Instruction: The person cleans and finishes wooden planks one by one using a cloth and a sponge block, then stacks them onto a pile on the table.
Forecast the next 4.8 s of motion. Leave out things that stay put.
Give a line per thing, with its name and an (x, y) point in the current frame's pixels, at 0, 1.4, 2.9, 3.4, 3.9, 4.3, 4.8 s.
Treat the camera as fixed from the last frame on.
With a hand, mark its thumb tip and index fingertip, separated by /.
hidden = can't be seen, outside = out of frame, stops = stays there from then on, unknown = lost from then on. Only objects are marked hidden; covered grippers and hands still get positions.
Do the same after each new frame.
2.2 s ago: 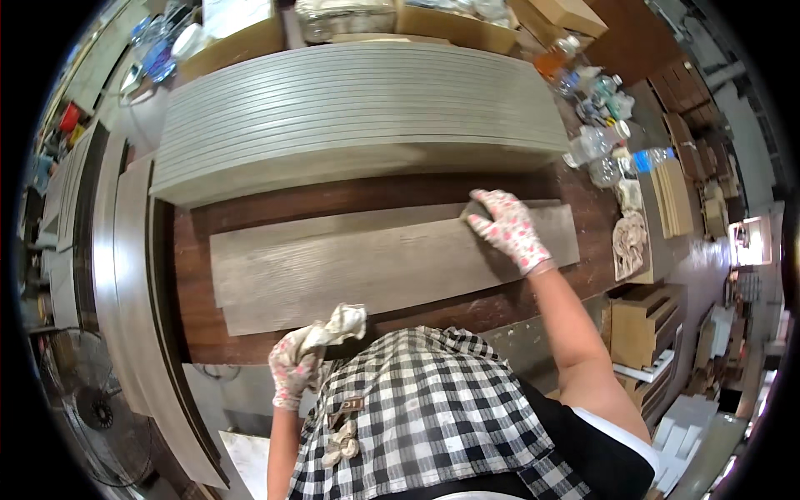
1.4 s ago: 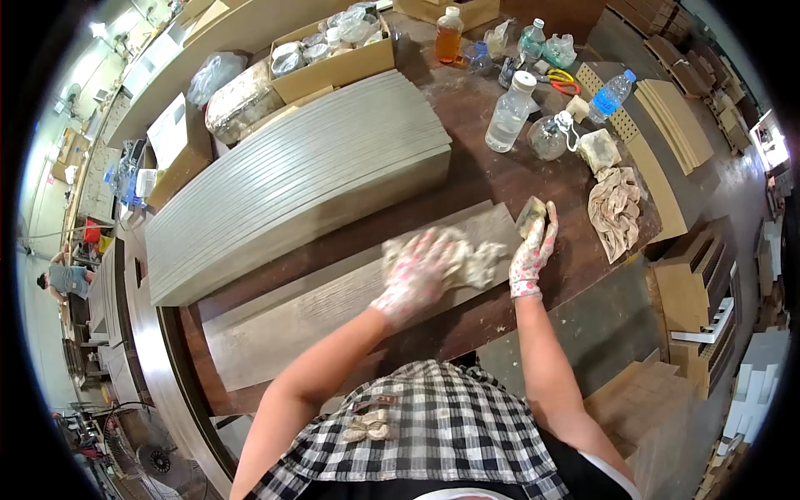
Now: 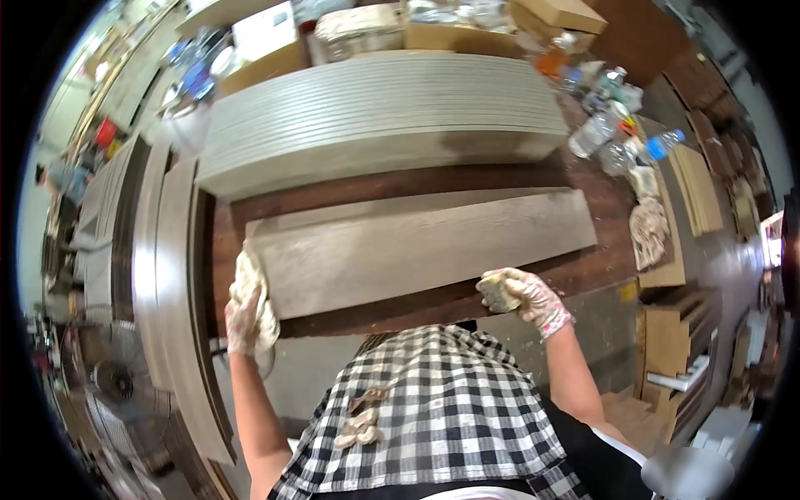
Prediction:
grey wood-grain plank: (419, 250) (185, 310) (180, 278) stops
grey wood-grain plank: (394, 204) (394, 204) (423, 255) (420, 267) stops
crumpled off-white cloth: (256, 300) (222, 473) (194, 264) (199, 308) (359, 305) (386, 303) (376, 304)
grey and yellow sponge block: (498, 292) (237, 272) (623, 223) (618, 231) (411, 228) (277, 236) (461, 217)
left hand: (255, 287)/(251, 281) (224, 470)/(216, 469) (196, 273)/(195, 266) (195, 318)/(183, 301) (348, 317)/(340, 310) (378, 313)/(371, 306) (359, 327)/(348, 308)
right hand: (509, 279)/(489, 274) (227, 261)/(229, 261) (633, 226)/(624, 210) (631, 228)/(624, 220) (412, 237)/(407, 207) (277, 245)/(273, 223) (460, 226)/(460, 200)

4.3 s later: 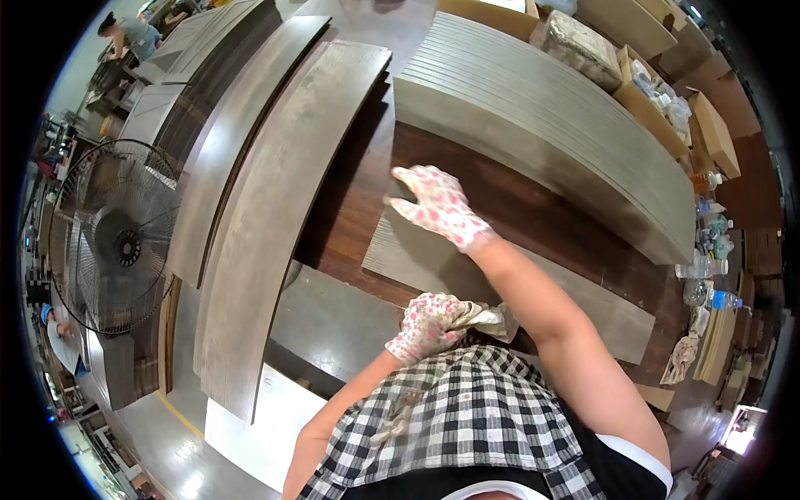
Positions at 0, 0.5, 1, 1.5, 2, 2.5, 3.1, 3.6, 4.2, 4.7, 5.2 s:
grey wood-grain plank: (519, 281) (519, 281) (519, 281) (519, 281) (519, 281) (519, 281) (519, 281) (512, 293) (521, 327) (522, 301) (286, 273)
crumpled off-white cloth: (481, 319) (457, 308) (489, 309) (508, 315) (577, 337) (345, 192) (499, 270) (640, 333) (652, 363) (601, 366) (422, 246)
grey and yellow sponge block: (400, 191) (574, 270) (622, 300) (691, 318) hidden hidden hidden hidden hidden hidden hidden
left hand: (468, 325)/(464, 314) (428, 323)/(431, 300) (468, 319)/(466, 312) (497, 314)/(487, 305) (558, 333)/(578, 318) (330, 219)/(325, 197) (380, 236)/(375, 216) (335, 219)/(324, 198) (341, 267)/(335, 277) (342, 256)/(342, 268) (213, 421)/(215, 411)
right hand: (396, 201)/(400, 174) (571, 278)/(580, 254) (619, 303)/(629, 291) (692, 316)/(701, 319) (612, 321)/(625, 301) (601, 314)/(614, 294) (478, 302)/(486, 266) (651, 335)/(648, 329) (655, 364)/(653, 357) (589, 344)/(592, 348) (404, 202)/(406, 240)

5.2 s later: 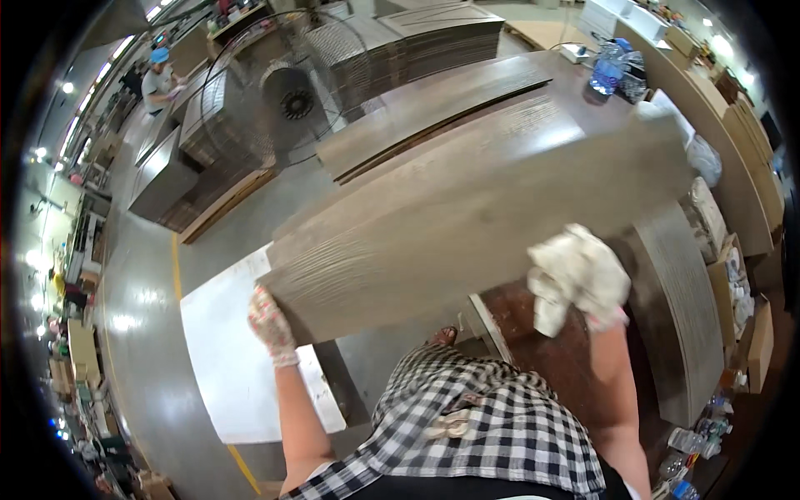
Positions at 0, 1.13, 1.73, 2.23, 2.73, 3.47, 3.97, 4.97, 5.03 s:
grey wood-grain plank: (469, 231) (424, 165) (410, 157) (454, 133) (469, 132) (500, 121) stops
crumpled off-white cloth: (575, 275) (474, 210) (385, 232) (488, 257) (500, 218) (584, 291) (637, 455) (634, 475) (634, 475)
left hand: (259, 290)/(265, 285) (278, 255)/(286, 249) (276, 231)/(266, 223) (423, 109)/(412, 97) (476, 108)/(457, 116) (467, 82)/(468, 73) (521, 115)/(527, 117) (529, 150)/(535, 137) (533, 118)/(557, 137)
right hand: (581, 243)/(571, 265) (452, 197)/(461, 214) (360, 220)/(363, 227) (486, 242)/(476, 242) (487, 213)/(490, 215) (588, 278)/(583, 273) (642, 456)/(648, 462) (669, 435)/(680, 421) (667, 434)/(679, 419)

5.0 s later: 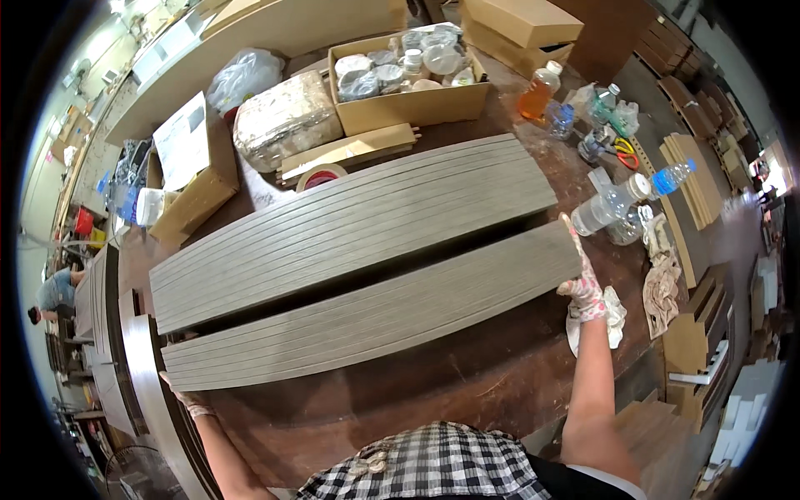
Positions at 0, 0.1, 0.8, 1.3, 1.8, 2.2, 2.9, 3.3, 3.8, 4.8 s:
crumpled off-white cloth: (608, 319) (608, 319) (608, 319) (608, 319) (608, 319) (608, 319) (608, 319) (608, 319) (608, 319) (271, 451)
bundle of grey planks: (381, 319) (372, 322) (378, 357) (375, 361) (391, 384) (386, 376) (375, 369) (400, 372) (399, 362) (399, 362)
grey wood-grain plank: hidden hidden hidden (377, 379) (390, 376) (385, 362) (374, 365) (401, 368) (399, 355) (399, 355)
left hand: (182, 361)/(172, 343) (149, 374)/(164, 343) (155, 380)/(165, 360) (151, 374)/(170, 365) (184, 395)/(203, 394) (218, 422)/(215, 414) (217, 437)/(225, 428) (208, 439)/(217, 426) (209, 438)/(219, 432) (230, 434)/(230, 420)
right hand: (565, 288)/(561, 220) (561, 290)/(556, 220) (558, 311)/(561, 228) (566, 284)/(555, 261) (566, 272)/(574, 254) (418, 354)/(409, 319) (338, 399)/(330, 348) (327, 403)/(328, 363) (564, 289)/(564, 271) (281, 465)/(256, 445)

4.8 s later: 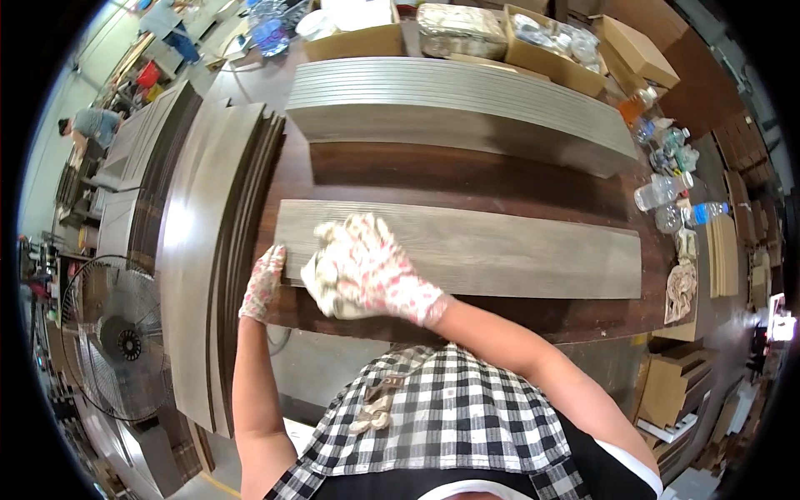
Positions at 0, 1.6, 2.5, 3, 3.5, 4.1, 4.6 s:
crumpled off-white cloth: (335, 275) (554, 231) (292, 261) (281, 300) (260, 268) (409, 237) (518, 224)
grey wood-grain plank: (456, 252) (456, 252) (467, 267) (471, 261) (458, 255) stops
left hand: (276, 260)/(280, 250) (517, 204)/(509, 182) (280, 228)/(277, 222) (259, 273)/(233, 254) (237, 241)/(237, 227) (398, 214)/(407, 206) (498, 220)/(494, 203)
right hand: (350, 284)/(337, 251) (625, 241)/(622, 212) (641, 250)/(642, 244) (681, 267)/(667, 247) (619, 270)/(592, 265) outside/(272, 498) (565, 271)/(546, 233)

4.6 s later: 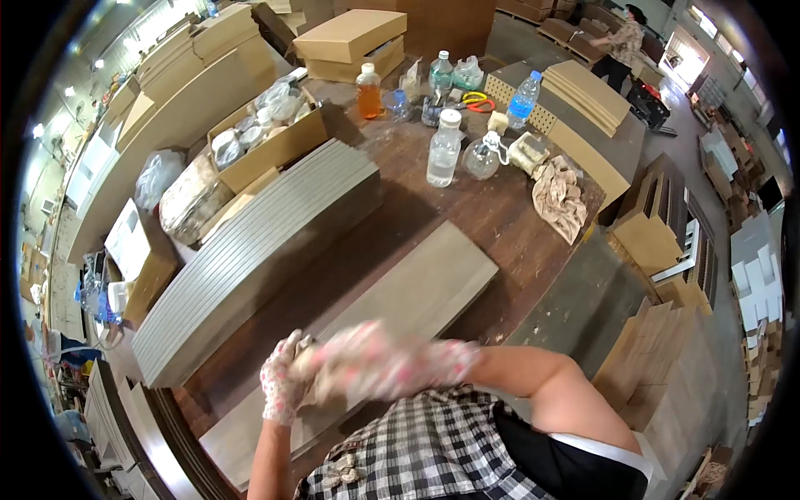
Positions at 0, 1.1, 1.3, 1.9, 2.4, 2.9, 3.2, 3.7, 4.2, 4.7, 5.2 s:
crumpled off-white cloth: (304, 362) (320, 426) (308, 440) (324, 427) (302, 448) (326, 423) (321, 430) (325, 421) (326, 415) (322, 415) (250, 426)
grey and yellow sponge block: hidden (365, 297) (302, 346) (217, 419) (447, 212) (243, 387) (237, 483) (212, 440) (219, 456) (206, 445) (292, 355)
left hand: (308, 350)/(299, 336) (321, 416)/(313, 408) (312, 434)/(301, 422) (331, 432)/(315, 422) (301, 438)/(291, 426) (334, 423)/(319, 413) (335, 411)/(331, 403) (337, 405)/(343, 399) (337, 397)/(337, 391) (338, 399)/(336, 389) (247, 424)/(229, 409)
right hand: (346, 389)/(312, 367) (376, 306)/(356, 284) (311, 354)/(291, 336) (221, 430)/(211, 411) (448, 218)/(440, 198) (252, 395)/(233, 379) (241, 485)/(226, 480) (215, 443)/(201, 435) (227, 463)/(213, 457) (212, 449)/(199, 443) (299, 359)/(288, 332)

